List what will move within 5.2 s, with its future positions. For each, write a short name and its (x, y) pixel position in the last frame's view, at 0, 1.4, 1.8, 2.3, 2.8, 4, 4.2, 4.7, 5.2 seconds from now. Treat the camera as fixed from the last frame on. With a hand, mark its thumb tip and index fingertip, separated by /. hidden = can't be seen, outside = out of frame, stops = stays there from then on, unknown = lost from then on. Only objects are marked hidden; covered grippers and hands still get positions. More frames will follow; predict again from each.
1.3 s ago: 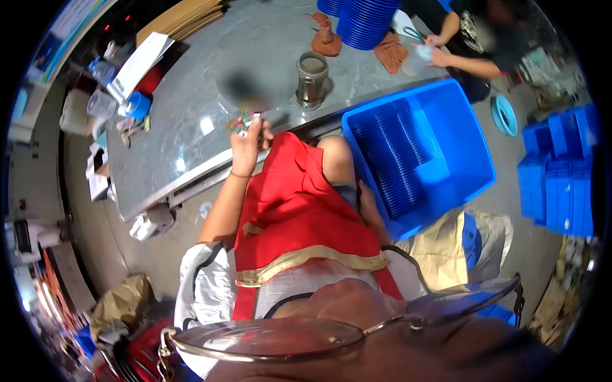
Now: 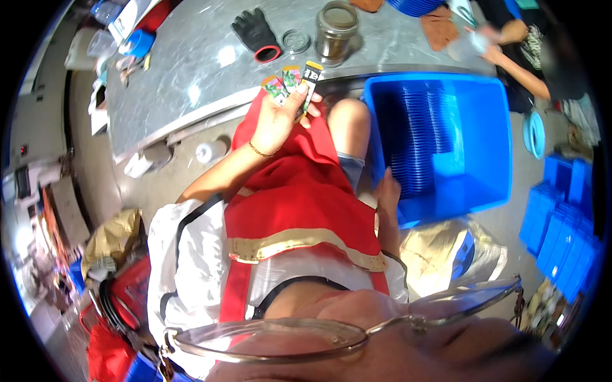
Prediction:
clear jar of brownish drink: (336, 33) (337, 11) (334, 10) outside stops
bunch of floral sachets: (290, 84) hidden outside outside outside outside outside outside outside
floral sachet with black back: hidden hidden hidden outside outside (325, 16) (323, 19) (325, 3) (327, 1)
left hand: (303, 86)/(314, 94) (104, 124)/(116, 101) outside outside outside outside/(307, 4) (306, 0)/(307, 8) outside outside
right hand: (387, 168)/(385, 185) (319, 26)/(350, 6) (317, 24)/(350, 3) outside (383, 4)/(371, 3) (332, 19)/(332, 14) (329, 21)/(326, 15) (348, 16)/(353, 2) (363, 11)/(359, 3)

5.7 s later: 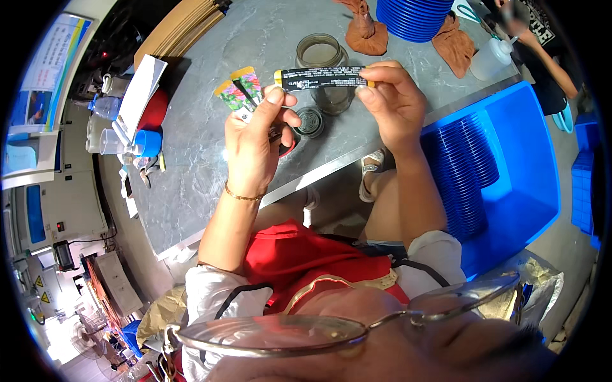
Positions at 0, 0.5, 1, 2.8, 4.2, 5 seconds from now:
bunch of floral sachets: (241, 95) (247, 94) (243, 91) (300, 105) (318, 112) (319, 121)
floral sachet with black back: (323, 77) (322, 90) (320, 87) (336, 117) (337, 121) (340, 111)
left hand: (273, 94)/(285, 96) (279, 91)/(289, 88) (275, 88)/(283, 87) (326, 107)/(331, 109) (334, 110)/(336, 109) (347, 123)/(345, 124)
right hand: (365, 89)/(364, 70) (365, 77)/(361, 84) (376, 77)/(359, 82) (357, 89)/(350, 96) (342, 116)/(350, 110) (346, 112)/(342, 107)

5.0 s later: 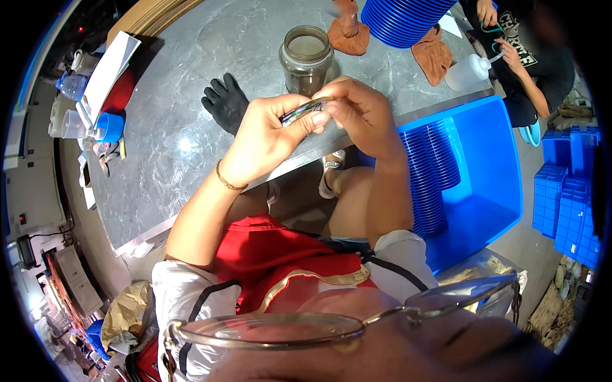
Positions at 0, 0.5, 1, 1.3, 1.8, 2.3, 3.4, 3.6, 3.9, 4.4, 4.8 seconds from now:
bunch of floral sachets: (298, 113) (303, 95) (236, 243) (253, 313) (237, 305) (219, 295) (229, 267) (208, 113) (248, 85) (254, 90) (257, 104)
floral sachet with black back: (321, 105) (327, 92) (305, 245) hidden hidden hidden (258, 302) (266, 124) (284, 77) (286, 89) (290, 96)
left hand: (328, 118)/(324, 119) (331, 100)/(334, 96) (288, 237)/(283, 221) (283, 289)/(288, 288) (265, 287)/(272, 289) (260, 319)/(272, 300) (232, 285)/(260, 283) (243, 110)/(255, 104) (285, 87)/(284, 75) (299, 107)/(282, 80) (303, 113)/(282, 85)
right hand: (327, 107)/(324, 101) (343, 86)/(333, 87) (309, 239)/(308, 223) (296, 278)/(308, 261) (268, 252)/(279, 235) (272, 241)/(305, 233) (294, 241)/(312, 242) (262, 162)/(278, 130) (289, 105)/(278, 100) (296, 110)/(280, 96) (286, 120)/(281, 94)

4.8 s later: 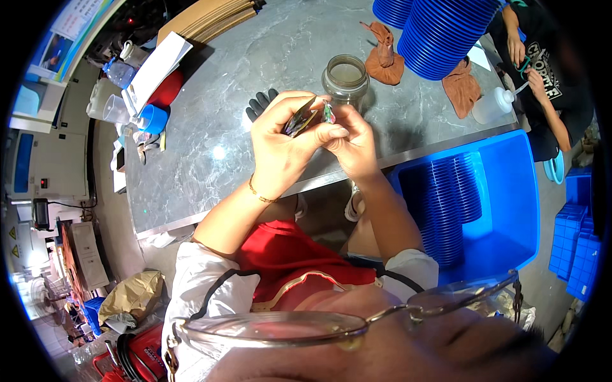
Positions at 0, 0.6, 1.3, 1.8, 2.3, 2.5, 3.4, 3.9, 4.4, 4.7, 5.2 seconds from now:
bunch of floral sachets: (300, 117) (300, 120) (257, 134) (278, 120) (286, 113) (291, 116) (284, 121) (281, 121) (278, 122) (285, 122) (307, 127)
floral sachet with black back: (329, 115) (327, 117) (285, 134) (302, 120) (330, 109) (329, 107) (324, 108) (324, 107) (323, 108) (325, 112) (337, 116)
left hand: (338, 130)/(323, 104) (337, 133)/(323, 109) (290, 145)/(277, 115) (316, 129)/(297, 114) (313, 116)/(306, 101) (316, 117)/(314, 101) (307, 115)/(299, 99) (305, 115)/(298, 99) (304, 113)/(296, 101) (293, 113)/(296, 102) (309, 122)/(314, 114)
right hand: (323, 135)/(321, 113) (326, 136)/(322, 116) (292, 159)/(294, 133) (320, 132)/(314, 118) (335, 127)/(326, 115) (344, 121)/(327, 113) (345, 121)/(329, 118) (347, 121)/(333, 121) (344, 121)/(332, 119) (349, 118)/(336, 118) (359, 112)/(352, 108)

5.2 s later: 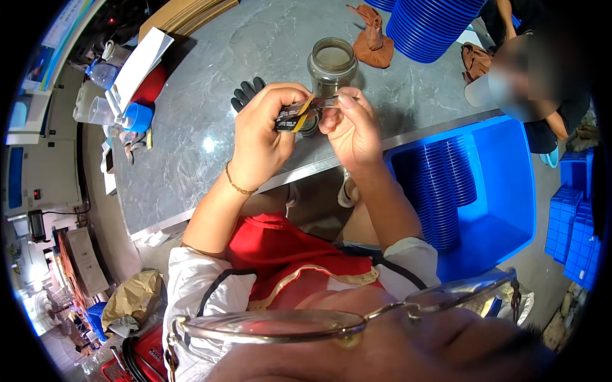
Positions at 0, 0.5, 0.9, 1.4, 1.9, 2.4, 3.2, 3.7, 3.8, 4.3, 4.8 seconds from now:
bunch of floral sachets: (294, 116) (257, 99) (251, 96) (254, 93) (245, 85) (266, 80) (275, 84) (277, 84) (289, 89) (320, 112) (325, 111)
floral sachet with black back: (325, 102) (370, 56) (350, 48) (343, 54) (338, 52) (290, 89) (298, 92) (300, 96) (311, 100) hidden hidden
floral sachet with black back: hidden hidden hidden hidden hidden hidden hidden hidden hidden (328, 102) (365, 97)
left hand: (296, 110)/(300, 101) (283, 92)/(275, 82) (273, 87)/(264, 77) (273, 85)/(268, 78) (254, 74)/(278, 76) (282, 81)/(302, 82) (298, 87)/(309, 79) (300, 87)/(316, 85) (310, 94)/(325, 93) (338, 125)/(339, 124) (334, 120)/(336, 124)
right hand: (348, 97)/(341, 93) (387, 58)/(388, 57) (357, 41)/(366, 41) (342, 38)/(353, 38) (339, 46)/(347, 45) (302, 126)/(294, 115) (336, 268)/(324, 264) (335, 146)/(340, 142) (339, 113)/(342, 112) (339, 109)/(346, 93) (395, 92)/(394, 92)

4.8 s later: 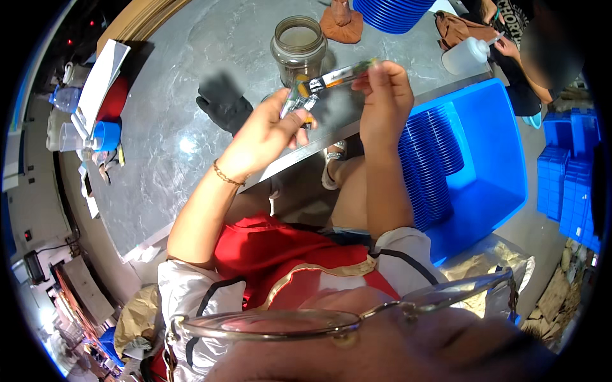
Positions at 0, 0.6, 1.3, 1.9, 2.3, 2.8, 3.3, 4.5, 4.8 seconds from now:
bunch of floral sachets: (296, 97) (279, 94) (274, 102) (284, 108) (284, 110) (271, 104) (290, 118) (230, 285) (241, 295)
floral sachet with black back: (339, 76) (329, 80) (313, 105) (296, 132) (294, 137) (287, 135) hidden hidden hidden
left hand: (308, 106)/(311, 110) (301, 96)/(299, 108) (305, 99)/(297, 93) (302, 110)/(303, 112) (298, 112)/(298, 114) (293, 100)/(295, 105) (283, 129)/(280, 115) (275, 270)/(281, 275) (273, 292)/(285, 277)
right hand: (373, 68)/(371, 68) (362, 70)/(352, 66) (334, 82)/(331, 78) (314, 106)/(313, 102) (310, 110)/(311, 101) (306, 95)/(303, 91) (305, 108)/(305, 103) (285, 270)/(291, 267) (284, 273)/(294, 270)

